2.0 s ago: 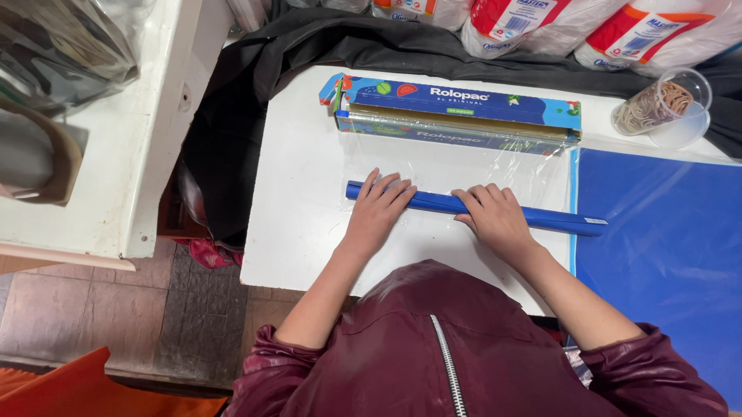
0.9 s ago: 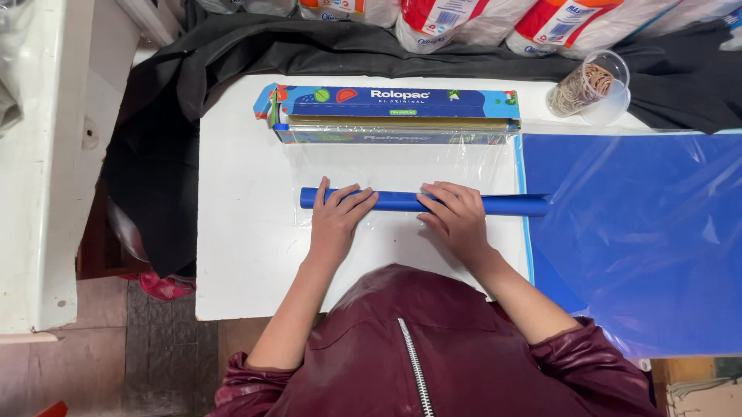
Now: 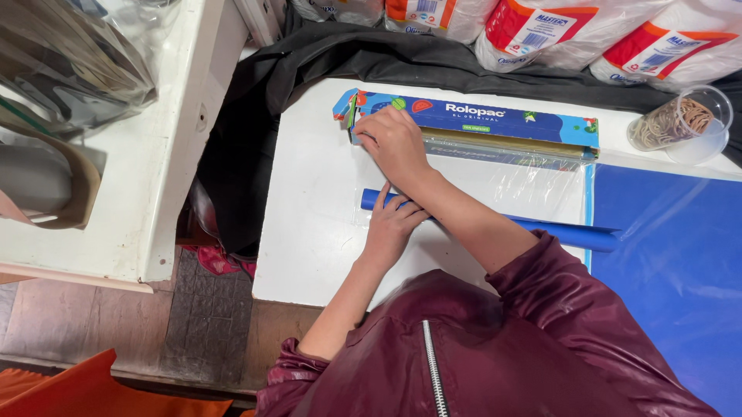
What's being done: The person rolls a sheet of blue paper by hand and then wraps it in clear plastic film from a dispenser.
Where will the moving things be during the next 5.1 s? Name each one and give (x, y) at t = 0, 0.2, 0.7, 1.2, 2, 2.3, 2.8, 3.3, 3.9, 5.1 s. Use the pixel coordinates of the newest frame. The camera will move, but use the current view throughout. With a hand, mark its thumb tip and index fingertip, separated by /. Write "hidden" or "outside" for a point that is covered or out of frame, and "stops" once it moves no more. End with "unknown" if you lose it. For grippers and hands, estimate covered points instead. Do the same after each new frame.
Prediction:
small blue slide cutter: (357, 131) (359, 131) (359, 130) (361, 131) (414, 136) (481, 145) (554, 156) (592, 157) stops
right hand: (360, 135)/(356, 131) (365, 130)/(360, 126) (372, 132)/(369, 130) (376, 133)/(372, 131) (420, 138)/(415, 137) (485, 147)/(481, 149) (559, 156)/(557, 158) (594, 164)/(593, 161) (499, 269)/(497, 257) (540, 256)/(544, 263)

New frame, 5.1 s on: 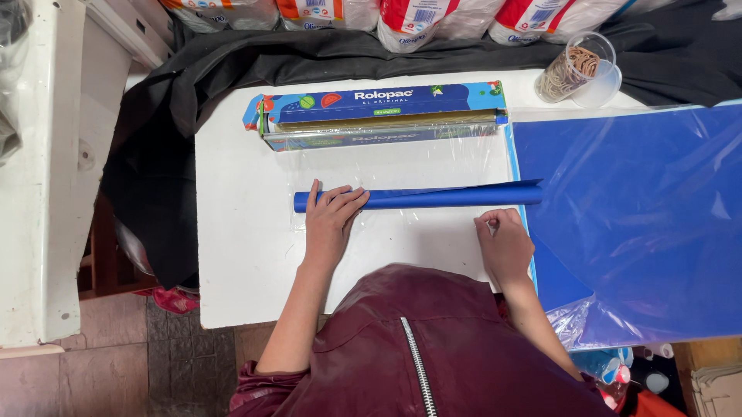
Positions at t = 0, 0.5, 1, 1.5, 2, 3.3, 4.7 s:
left hand: (360, 208)/(370, 194) (359, 208)/(368, 194) (359, 209)/(368, 195) (360, 209)/(368, 194) (360, 209)/(368, 195) (359, 210)/(367, 196) (370, 218)/(363, 218)
right hand: (478, 221)/(483, 227) (481, 205)/(492, 203) (480, 193)/(485, 189) (471, 195)/(471, 191) (472, 187)/(472, 186) (420, 207)/(426, 189) (426, 199)/(435, 196)

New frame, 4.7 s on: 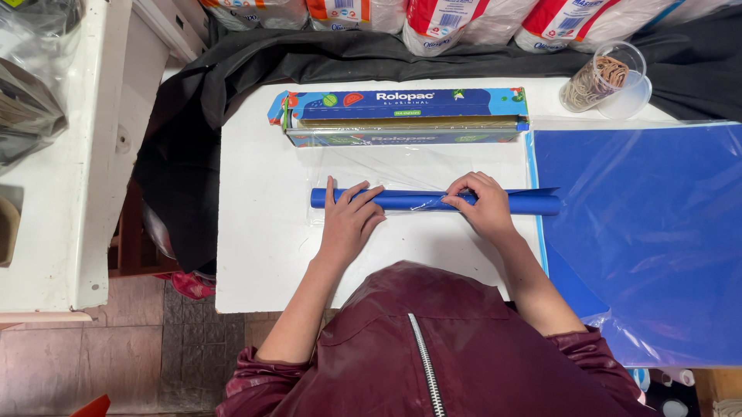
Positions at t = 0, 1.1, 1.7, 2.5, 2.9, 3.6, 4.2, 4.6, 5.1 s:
rolled blue paper sheet: (434, 200) (433, 199) (433, 198) (434, 197) (434, 195) (435, 196) (435, 193) (434, 189) (435, 184)
left hand: (386, 215)/(379, 215) (386, 196)/(377, 201) (387, 196)/(376, 201) (367, 188)/(364, 178) (340, 221)/(325, 207) (322, 186)/(316, 188) (370, 218)/(380, 189) (369, 200)/(380, 179) (372, 190)/(374, 174)
right hand: (443, 199)/(452, 198) (440, 194)/(446, 192) (444, 195)/(448, 189) (425, 207)/(410, 195) (424, 206)/(410, 196) (425, 206)/(411, 194) (425, 201)/(413, 187) (425, 195)/(416, 178) (425, 193)/(429, 175)

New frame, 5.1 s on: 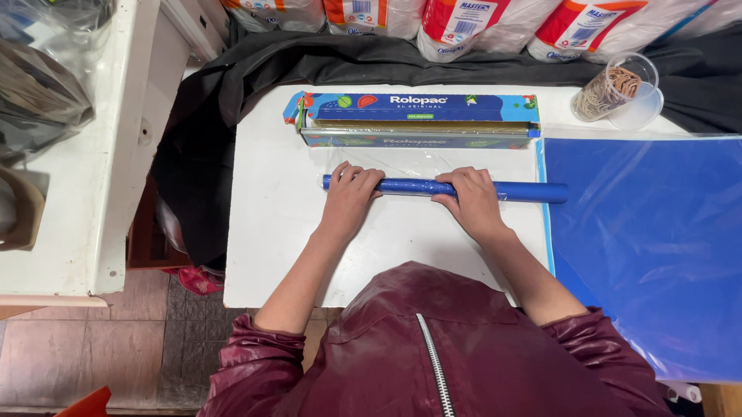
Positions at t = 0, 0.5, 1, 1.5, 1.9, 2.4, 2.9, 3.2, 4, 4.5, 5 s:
rolled blue paper sheet: (444, 188) (443, 182) (445, 182) (444, 185) (444, 187) (443, 188) (443, 187) (443, 185) (446, 174) (464, 193) (481, 205)
clear plastic film sheet: (417, 174) (415, 171) (420, 173) (424, 174) (421, 176) (420, 180) (420, 181) (421, 181) (423, 174) (433, 190) (442, 208)
left hand: (381, 192)/(384, 175) (381, 188)/(381, 173) (381, 190)/(381, 173) (381, 191)/(381, 178) (381, 191)/(381, 179) (380, 192)/(380, 179) (381, 193)/(381, 175) (388, 194)/(388, 171) (389, 183)/(386, 160) (381, 193)/(390, 180) (388, 230)/(390, 225)
right hand: (434, 196)/(438, 178) (435, 189)/(439, 170) (499, 195)/(521, 187) (501, 161)/(508, 163) (501, 168)/(503, 157) (477, 204)/(486, 184) (468, 197)/(473, 179) (473, 186)/(471, 174) (454, 182)/(454, 156) (472, 207)/(473, 189) (453, 211)/(440, 178)

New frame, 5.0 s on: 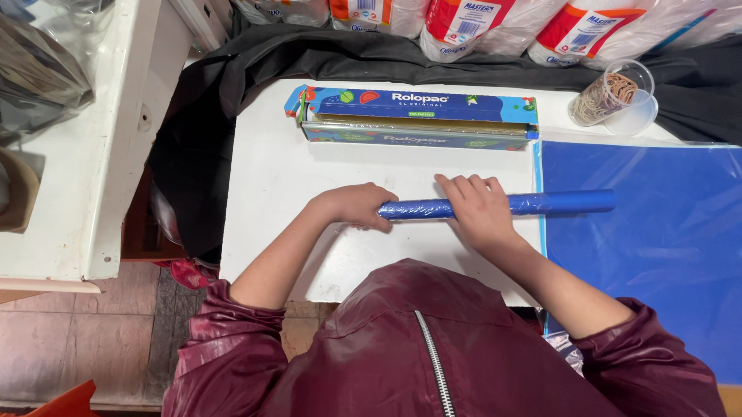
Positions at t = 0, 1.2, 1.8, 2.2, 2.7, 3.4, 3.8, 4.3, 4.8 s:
rolled blue paper sheet: (478, 206) (485, 188) (477, 189) (480, 194) (479, 196) (493, 200) (424, 210) (389, 205) (366, 212)
clear plastic film sheet: (439, 208) (449, 180) (445, 179) (448, 184) (449, 188) (457, 193) (391, 210) (358, 205) (334, 213)
left hand: (386, 229)/(387, 224) (354, 161)/(362, 146) (333, 155)/(348, 138) (365, 163)/(357, 165) (363, 164)/(367, 155) (371, 180)/(358, 158) (387, 212)/(399, 198) (351, 209)/(359, 201) (395, 228)/(400, 209)
right hand: (450, 212)/(438, 178) (488, 191)/(485, 181) (484, 199)/(478, 187) (486, 201)/(480, 190) (490, 206)/(482, 191) (496, 208)/(489, 195) (431, 214)/(429, 197) (470, 211)/(470, 185) (458, 223)/(461, 208)

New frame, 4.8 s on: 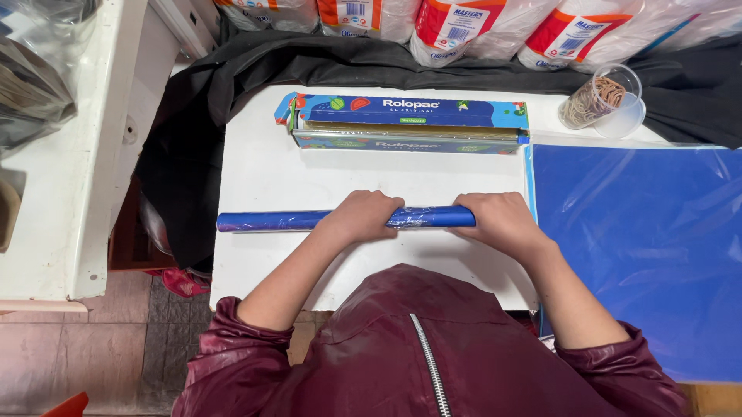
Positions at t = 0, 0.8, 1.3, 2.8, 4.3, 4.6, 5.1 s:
rolled blue paper sheet: (362, 219) (351, 215) (370, 193) (370, 209) stops
clear plastic film sheet: (329, 220) (320, 212) (343, 189) (344, 206) stops
small blue slide cutter: (523, 139) (523, 139) (523, 139) (381, 141) (302, 135) stops
left hand: (391, 234)/(396, 215) (425, 221)/(425, 218) (387, 208)/(394, 185) (377, 218)/(380, 200) (318, 133)/(302, 129) (318, 131)/(309, 134) (315, 127)/(311, 131)
right hand: (455, 228)/(457, 213) (447, 235)/(450, 217) (458, 216)/(463, 203) (381, 141)/(383, 135) (530, 141)/(524, 140) (522, 137)/(517, 136) (513, 135)/(518, 127)

